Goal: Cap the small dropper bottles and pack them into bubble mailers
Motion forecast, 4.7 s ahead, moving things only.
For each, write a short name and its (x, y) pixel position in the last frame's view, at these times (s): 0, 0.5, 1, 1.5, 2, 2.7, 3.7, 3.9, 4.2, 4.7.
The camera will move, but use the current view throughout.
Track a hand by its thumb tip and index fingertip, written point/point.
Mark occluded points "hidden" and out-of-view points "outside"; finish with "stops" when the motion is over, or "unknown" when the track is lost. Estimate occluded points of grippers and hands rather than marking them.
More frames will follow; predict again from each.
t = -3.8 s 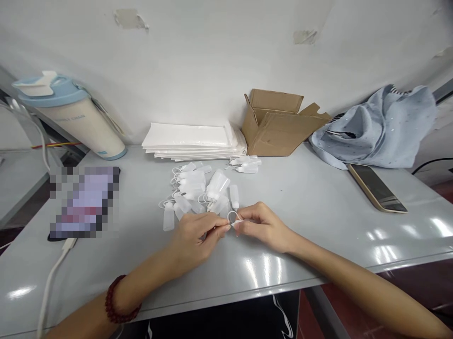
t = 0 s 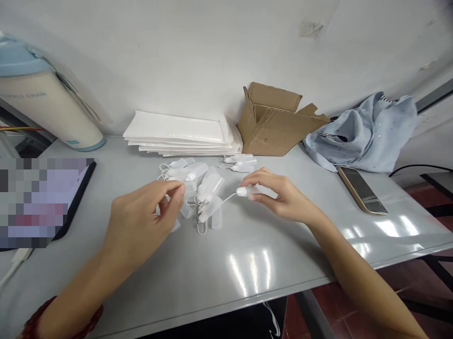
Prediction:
small translucent dropper bottle: (253, 190) (239, 207) (227, 231) (227, 227) (228, 227) (229, 227) stops
left hand: (179, 190)/(183, 194) (207, 209)/(207, 190) (206, 204)/(210, 208) (202, 200)/(204, 198) (207, 210)/(213, 210) stops
right hand: (250, 196)/(239, 190) (241, 207)/(229, 204) (231, 234)/(219, 230) (231, 232)/(217, 226) (233, 233)/(219, 227) (234, 233)/(219, 226) (233, 230)/(221, 227) stops

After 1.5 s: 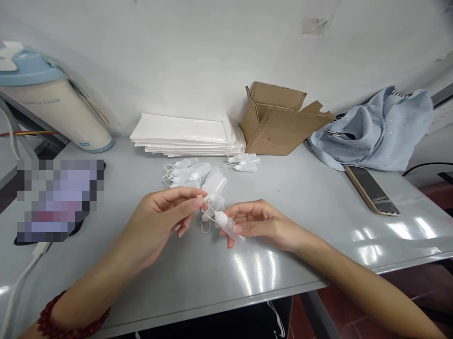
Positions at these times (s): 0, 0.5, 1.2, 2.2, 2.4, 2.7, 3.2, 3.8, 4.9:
small translucent dropper bottle: (229, 226) (230, 226) (230, 226) (230, 226) (231, 223) (232, 223) (234, 225) (232, 224) (194, 171)
left hand: (205, 199)/(206, 198) (210, 209)/(215, 209) (208, 208)/(215, 207) (209, 209)/(216, 209) (208, 208)/(215, 207) (207, 207)/(215, 207) (209, 210)/(216, 209) (213, 213)/(219, 218) (175, 181)/(178, 178)
right hand: (233, 231)/(219, 225) (235, 231)/(221, 225) (235, 231)/(221, 225) (234, 229)/(223, 226) (235, 226)/(224, 223) (235, 226)/(223, 223) (234, 227)/(225, 226) (232, 225)/(221, 222) (240, 210)/(239, 197)

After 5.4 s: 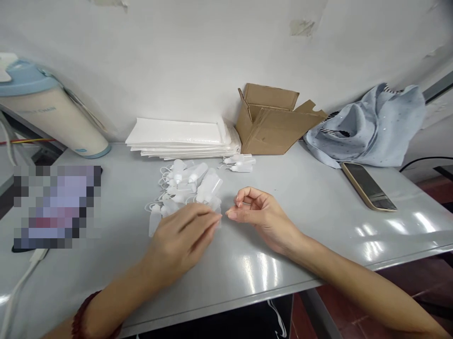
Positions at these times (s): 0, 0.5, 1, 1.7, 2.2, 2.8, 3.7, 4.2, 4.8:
small translucent dropper bottle: (242, 169) (242, 169) (242, 169) (242, 169) (242, 169) (242, 169) (248, 180) (243, 201) (245, 203)
left hand: (210, 219)/(219, 222) (218, 250)/(224, 250) (230, 278)/(233, 276) (225, 243)/(229, 254) (223, 239)/(226, 241) (214, 225)/(214, 230) (208, 219)/(213, 220) (209, 207)/(214, 222) (216, 221)/(223, 235)
right hand: (230, 216)/(241, 204) (232, 244)/(237, 224) (244, 268)/(235, 237) (236, 242)/(244, 218) (238, 206)/(249, 195) (249, 175)/(247, 168) (247, 186)/(246, 180) (244, 209)/(239, 202) (247, 211)/(239, 200)

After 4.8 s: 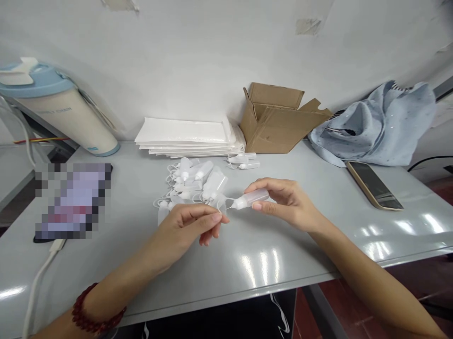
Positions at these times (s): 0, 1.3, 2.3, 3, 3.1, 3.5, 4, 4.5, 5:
small translucent dropper bottle: (251, 199) (251, 201) (249, 206) (242, 212) (242, 212) (230, 186) (209, 178) stops
small translucent dropper bottle: (249, 165) (249, 165) (249, 165) (249, 165) (249, 165) (249, 165) (249, 165) (253, 176) (250, 199)
left hand: (223, 216)/(230, 229) (223, 216)/(232, 228) (222, 217)/(229, 232) (224, 222)/(229, 239) (224, 221)/(229, 238) (211, 199)/(219, 210) (203, 194)/(197, 219) (211, 202)/(203, 228) (215, 201)/(220, 222)
right hand: (253, 207)/(245, 196) (254, 206)/(243, 200) (250, 211)/(239, 205) (244, 217)/(233, 210) (244, 216)/(232, 209) (246, 191)/(242, 171) (252, 178)/(246, 166) (250, 179)/(245, 175) (247, 209)/(239, 199)

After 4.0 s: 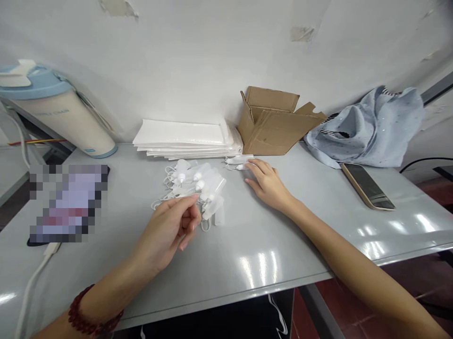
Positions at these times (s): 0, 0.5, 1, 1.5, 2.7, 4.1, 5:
small translucent dropper bottle: (246, 167) (250, 177) (247, 200) (246, 203) (245, 205) (246, 207) (244, 215)
left hand: (200, 196)/(195, 220) (209, 204)/(201, 230) (212, 202)/(218, 223) (218, 210)/(228, 223) (216, 210)/(227, 228) (217, 212)/(226, 232) (222, 220)/(228, 240)
right hand: (249, 179)/(243, 167) (247, 181)/(242, 177) (244, 210)/(236, 200) (244, 214)/(235, 202) (242, 216)/(233, 204) (242, 218)/(233, 207) (238, 224)/(231, 217)

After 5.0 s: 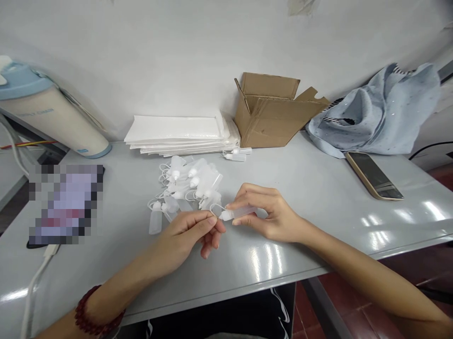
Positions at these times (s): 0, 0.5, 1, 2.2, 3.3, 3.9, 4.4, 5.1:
small translucent dropper bottle: (239, 212) (242, 205) (235, 210) (202, 160) stops
small translucent dropper bottle: (236, 157) (236, 157) (236, 157) (235, 157) (235, 193) (232, 195) (234, 197) (234, 199)
left hand: (218, 218)/(225, 237) (215, 208)/(224, 225) (215, 215)/(213, 233) (201, 196)/(211, 207) (199, 195)/(215, 208) (208, 207)/(219, 213) (211, 207)/(220, 213) (212, 209)/(219, 218)
right hand: (234, 221)/(226, 214) (234, 216)/(231, 207) (229, 221)/(226, 213) (240, 177)/(234, 168) (240, 199)/(235, 190) (239, 202)/(234, 191) (240, 203)/(235, 191) (241, 205)/(231, 194)

